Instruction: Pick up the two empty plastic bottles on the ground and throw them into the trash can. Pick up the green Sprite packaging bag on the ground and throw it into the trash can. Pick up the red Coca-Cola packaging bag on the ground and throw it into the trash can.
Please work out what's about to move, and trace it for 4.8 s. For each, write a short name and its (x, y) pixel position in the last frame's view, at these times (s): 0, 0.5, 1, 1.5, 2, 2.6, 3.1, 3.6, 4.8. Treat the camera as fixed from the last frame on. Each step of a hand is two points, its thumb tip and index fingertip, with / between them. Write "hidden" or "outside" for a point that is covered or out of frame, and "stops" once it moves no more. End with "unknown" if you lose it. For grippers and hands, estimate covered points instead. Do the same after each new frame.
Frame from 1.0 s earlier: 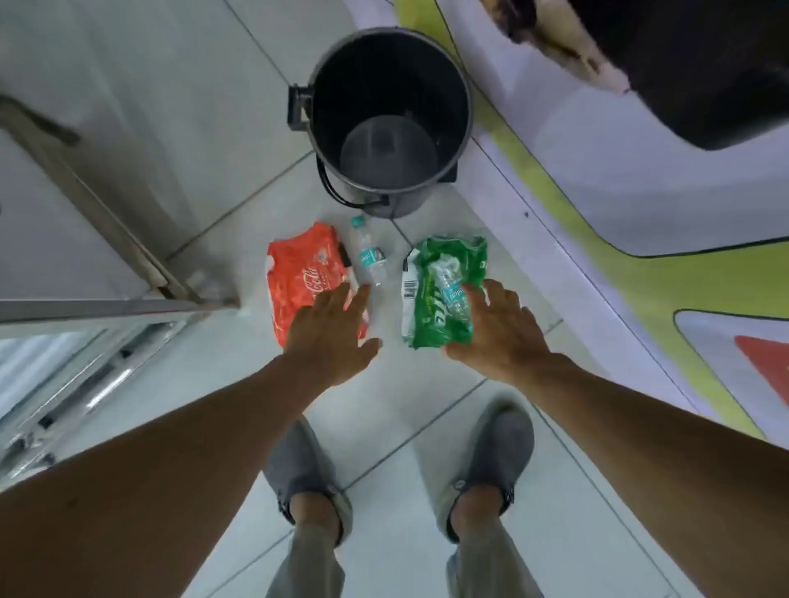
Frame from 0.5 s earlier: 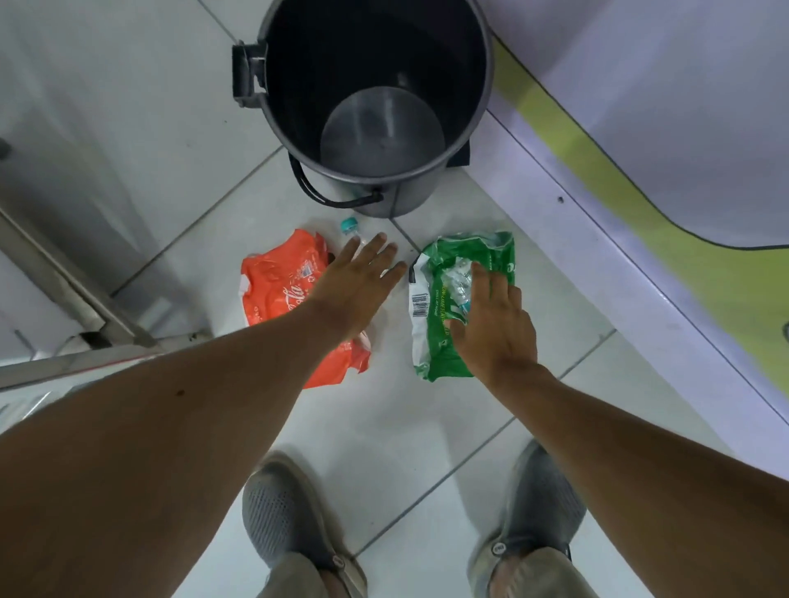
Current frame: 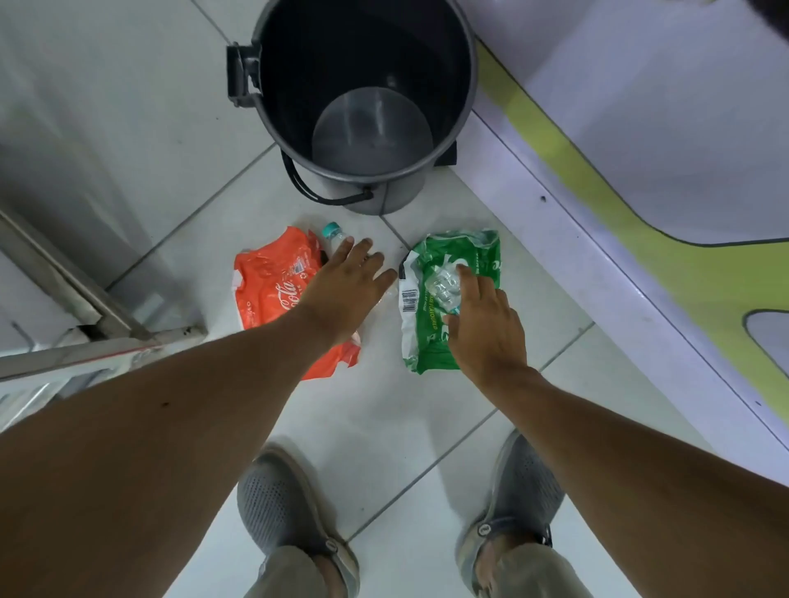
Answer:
clear plastic bottle with teal label: (341, 249) (234, 120) (300, 89) (328, 139) stops
clear plastic bottle with teal label: (446, 291) (426, 183) (388, 110) (383, 124) (377, 119) (377, 119) (377, 119) (377, 119) hidden
green Sprite packaging bag: (446, 303) (446, 303) (446, 303) (446, 303) (446, 303) (448, 295) (451, 322) (446, 254) (397, 103)
left hand: (357, 291)/(388, 263) (268, 236)/(333, 150) (312, 119)/(296, 37) (277, 148)/(273, 76) (344, 381)/(340, 320) (502, 328)/(405, 309) (449, 368)/(416, 323) (423, 331)/(371, 220) (285, 362)/(238, 328)
right hand: (451, 322)/(464, 270) (445, 230)/(452, 124) (378, 125)/(399, 82) (373, 130)/(410, 84) (474, 372)/(486, 302) (487, 302)/(433, 261) (501, 317)/(478, 300) (542, 260)/(503, 208) (347, 289)/(313, 260)

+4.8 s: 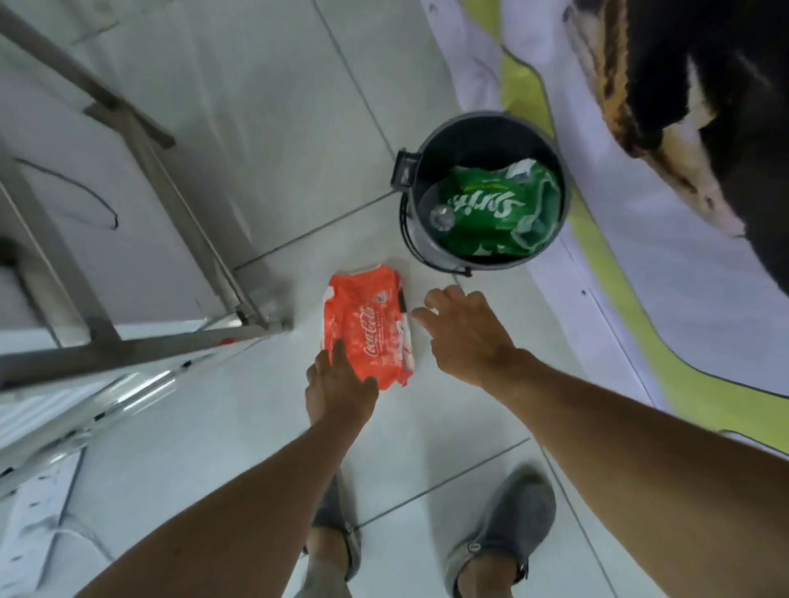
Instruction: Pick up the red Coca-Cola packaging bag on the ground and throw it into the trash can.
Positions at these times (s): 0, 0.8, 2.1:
red Coca-Cola packaging bag: (367, 327) (365, 338) (495, 191)
left hand: (373, 376)/(340, 341) (393, 362)/(355, 338) (464, 253)/(445, 202)
right hand: (439, 339)/(418, 311) (397, 339)/(377, 314) (502, 243)/(504, 204)

